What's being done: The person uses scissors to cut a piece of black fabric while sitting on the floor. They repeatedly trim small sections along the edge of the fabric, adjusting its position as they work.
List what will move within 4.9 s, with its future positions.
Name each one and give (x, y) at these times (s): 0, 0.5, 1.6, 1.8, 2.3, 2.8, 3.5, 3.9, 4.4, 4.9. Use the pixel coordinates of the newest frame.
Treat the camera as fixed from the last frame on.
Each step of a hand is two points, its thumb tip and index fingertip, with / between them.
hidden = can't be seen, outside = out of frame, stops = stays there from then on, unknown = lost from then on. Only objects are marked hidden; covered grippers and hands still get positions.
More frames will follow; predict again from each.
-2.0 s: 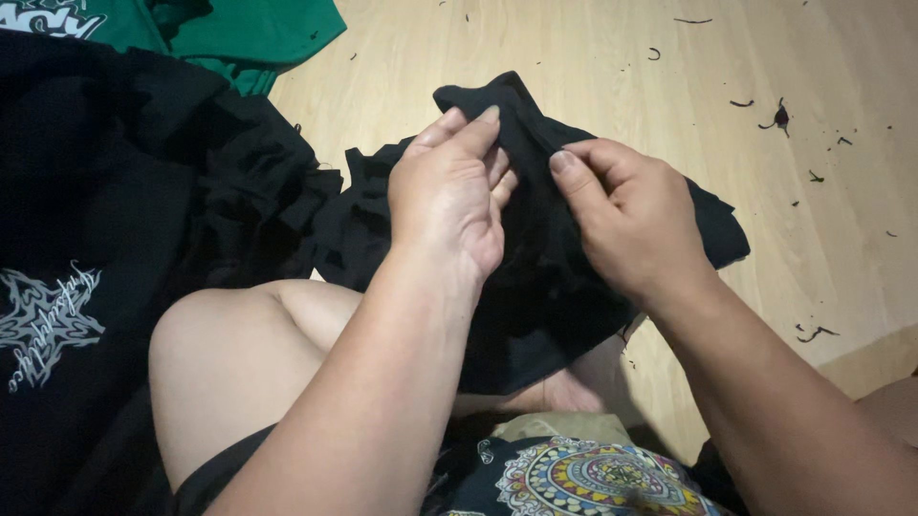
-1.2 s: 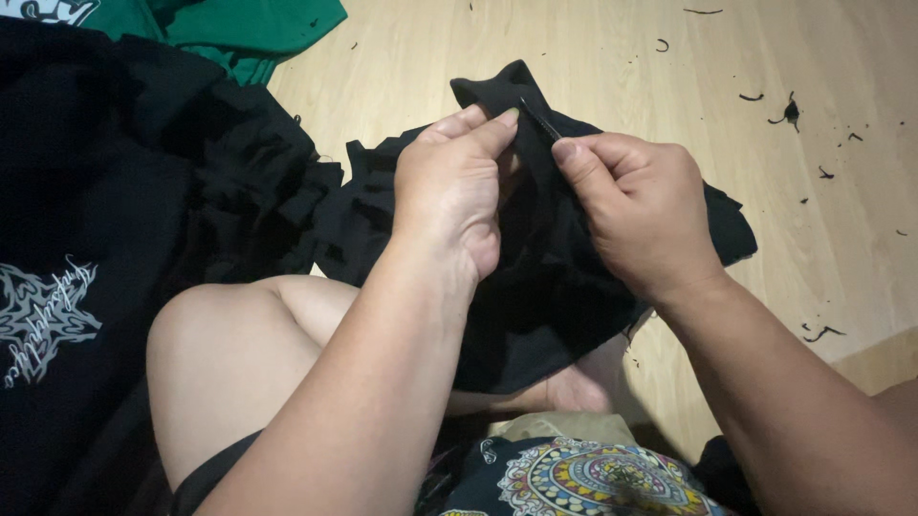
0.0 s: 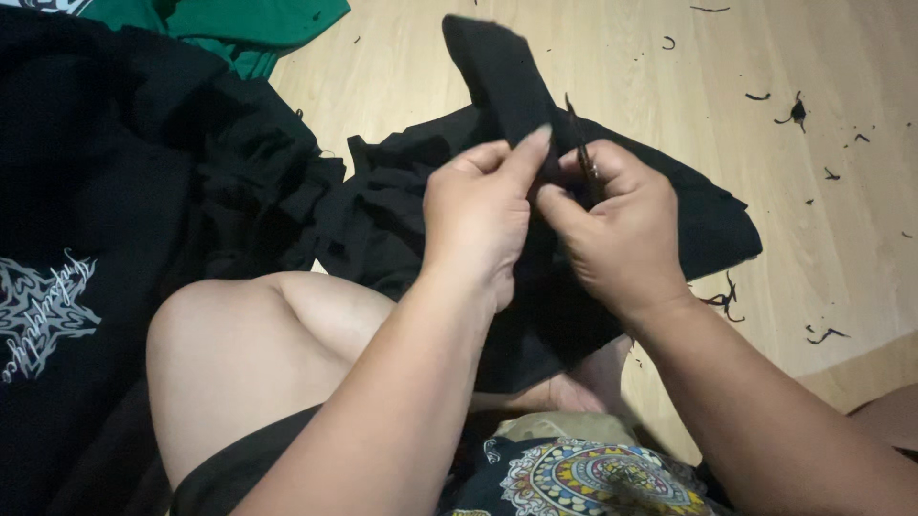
black fabric piece: (542, 232) (550, 230) (545, 238) (539, 242) (551, 230) (553, 227) (550, 222) (564, 223) (593, 213) (586, 194)
small black thread scissors: (585, 158) (617, 129) (560, 170) (554, 179) (624, 170) (607, 169) (582, 170) (624, 116) (684, 119) (880, 62)
left hand: (545, 131)/(514, 183) (457, 106)/(468, 103) (467, 131)/(462, 163) (463, 130)/(451, 168) (448, 117)/(461, 154) (562, 174)/(538, 202) (534, 160)/(532, 201) (549, 106)/(544, 143) (590, 69)/(588, 141) (564, 39)/(518, 66)
right hand: (550, 189)/(556, 182) (564, 150)/(570, 152) (503, 201)/(533, 149) (518, 201)/(539, 153) (618, 200)/(594, 164) (593, 199)/(577, 174) (579, 194)/(560, 160) (618, 151)/(595, 102) (665, 150)/(662, 107) (827, 76)/(825, 48)

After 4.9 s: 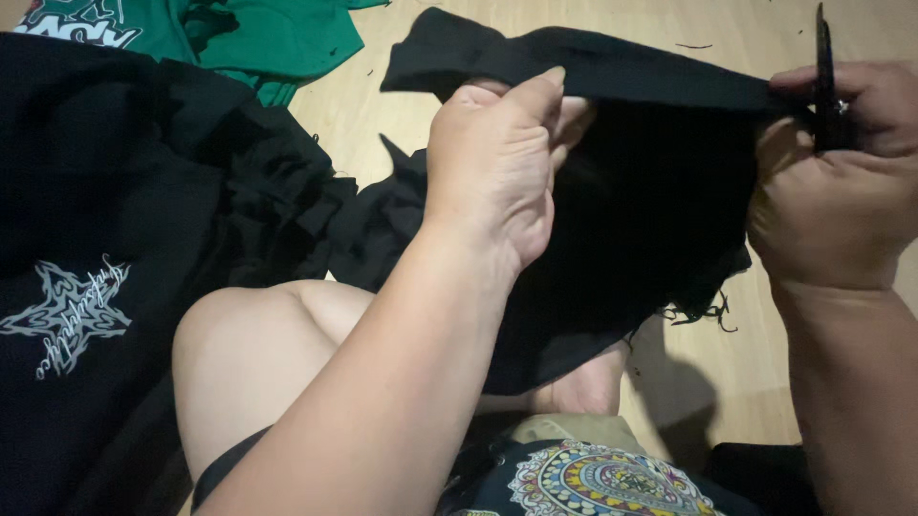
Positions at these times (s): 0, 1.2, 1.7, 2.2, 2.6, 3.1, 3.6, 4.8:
black fabric piece: (581, 204) (553, 234) (545, 241) (544, 242) (543, 245) (545, 245) (544, 245) (553, 249)
small black thread scissors: (828, 89) (601, 130) (565, 140) (561, 140) (556, 147) (556, 149) (552, 154) (608, 137)
left hand: (558, 70)/(519, 92) (529, 118)/(500, 132) (525, 130)/(502, 142) (524, 115)/(520, 129) (519, 126)/(492, 141) (516, 120)/(503, 137) (519, 131)/(484, 159) (542, 112)/(547, 124)
right hand: (786, 101)/(781, 77) (605, 147)/(595, 153) (575, 148)/(569, 169) (575, 149)/(596, 205) (569, 157)/(561, 178) (568, 163)/(570, 199) (561, 161)/(564, 192) (551, 180)/(577, 166)

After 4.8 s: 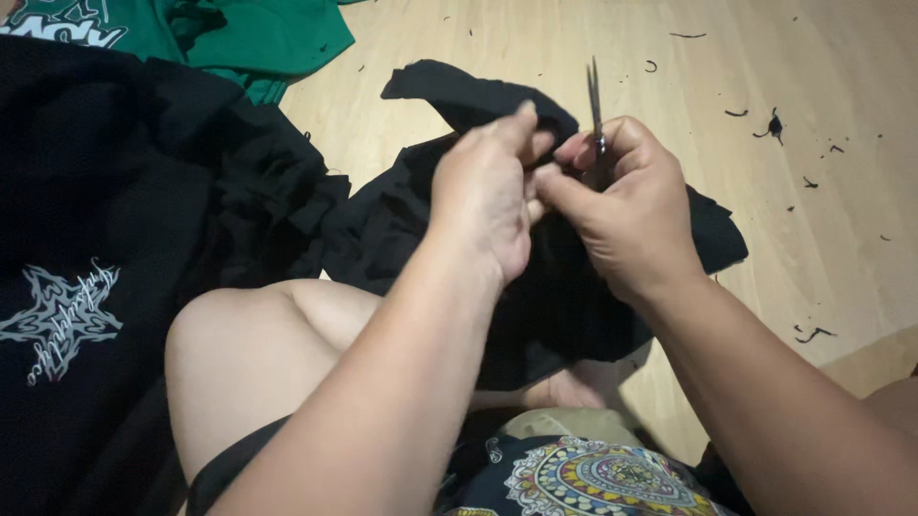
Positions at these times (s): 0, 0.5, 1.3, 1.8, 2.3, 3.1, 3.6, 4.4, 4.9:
black fabric piece: (545, 244) (543, 254) (549, 237) (566, 246) (560, 231) (581, 237) (586, 229) (588, 221) (579, 234)
small black thread scissors: (598, 129) (632, 111) (648, 147) (653, 143) (712, 125) (763, 123) (847, 107) (895, 125) (768, 106)
left hand: (531, 105)/(537, 117) (594, 209)/(581, 194) (470, 115)/(400, 102) (617, 177)/(615, 117) (523, 174)/(544, 155) (584, 140)/(619, 138) (572, 203)/(625, 199) (538, 137)/(568, 158) (574, 130)/(551, 150)
right hand: (541, 174)/(567, 160) (573, 159)/(594, 145) (637, 187)/(636, 170) (620, 174)/(619, 153) (694, 170)/(673, 136) (733, 164)/(727, 141) (755, 118)/(791, 98) (830, 105)/(870, 82) (704, 139)/(690, 124)

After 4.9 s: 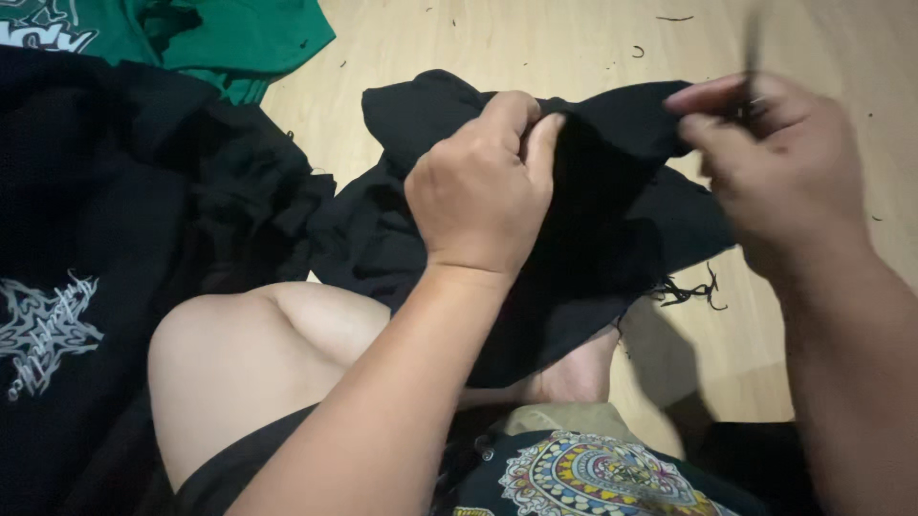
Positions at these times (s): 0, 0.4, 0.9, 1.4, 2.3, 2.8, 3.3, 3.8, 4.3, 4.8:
small black thread scissors: (750, 83) (719, 119) (754, 116) (677, 120) (660, 97) (610, 138) (583, 148) (589, 142) (585, 151) (614, 124)
left hand: (552, 116)/(529, 137) (501, 89)/(517, 145) (510, 132)/(494, 160) (565, 146)/(508, 171) (561, 129)/(519, 161) (543, 116)/(510, 151) (552, 134)/(511, 169) (560, 139)/(530, 168) (560, 133)/(527, 173) (557, 132)/(512, 176)
right hand: (687, 120)/(672, 105) (646, 127)/(646, 132) (686, 119)/(684, 148) (631, 143)/(633, 138) (658, 123)/(627, 115) (618, 159)/(606, 155) (601, 160)/(599, 162) (606, 157)/(602, 184) (602, 163)/(602, 180) (626, 137)/(621, 182)

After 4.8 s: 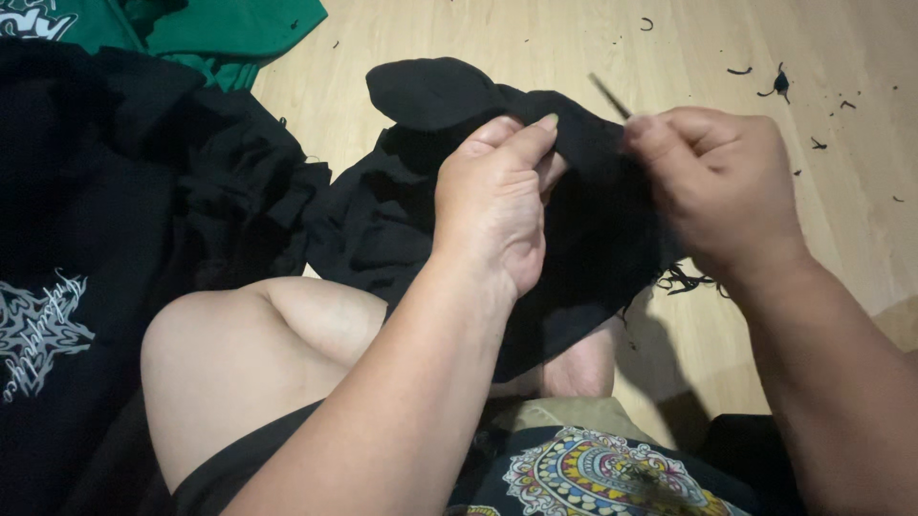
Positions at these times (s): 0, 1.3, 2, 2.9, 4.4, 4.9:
black fabric piece: (554, 218) (551, 221) (569, 221) (548, 225) (535, 223) (533, 222)
small black thread scissors: (620, 107) (598, 123) (622, 117) (586, 134) (569, 148) (568, 147)
left hand: (558, 117)/(510, 165) (563, 122)/(532, 94) (591, 173)/(600, 162) (541, 117)/(492, 141) (522, 130)/(461, 152) (534, 128)/(498, 110)
right hand: (632, 121)/(627, 169) (613, 138)/(627, 196) (590, 146)/(602, 165) (597, 152)/(608, 177) (586, 166)/(592, 155) (584, 160)/(590, 152)

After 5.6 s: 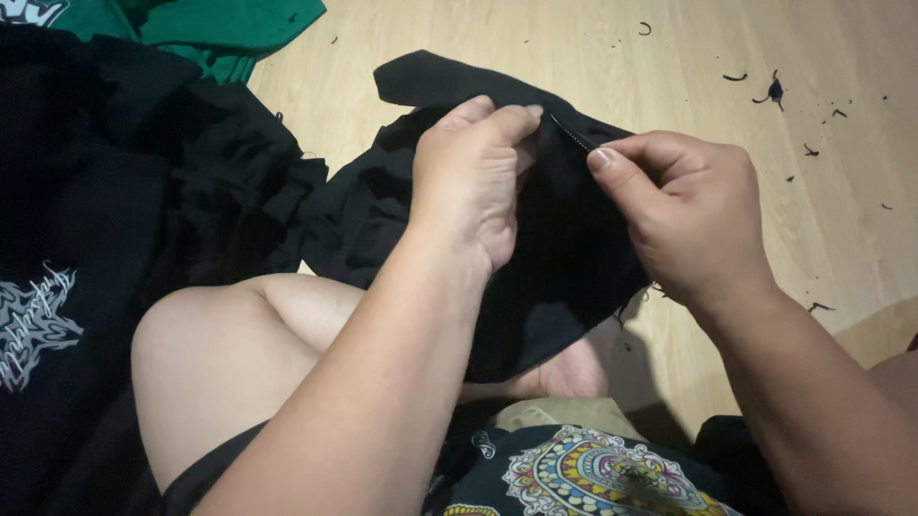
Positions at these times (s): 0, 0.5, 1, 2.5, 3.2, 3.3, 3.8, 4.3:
black fabric piece: (534, 218) (541, 218) (543, 217) (537, 228) (541, 232) (543, 234) (534, 229) (536, 225)
small black thread scissors: (581, 140) (586, 132) (628, 101) (650, 143) (737, 124) (752, 116) (689, 153) (779, 94)
left hand: (539, 108)/(493, 94) (557, 126)/(519, 116) (561, 92)/(510, 131) (497, 113)/(462, 167) (454, 98)/(485, 119) (443, 109)/(481, 120) (577, 133)/(588, 168) (567, 172)/(580, 205)
right hand: (598, 155)/(593, 160) (602, 147)/(599, 156) (611, 124)/(609, 134) (621, 217)/(637, 152) (746, 149)/(734, 113) (750, 135)/(741, 96) (707, 185)/(673, 156) (733, 140)/(709, 107)

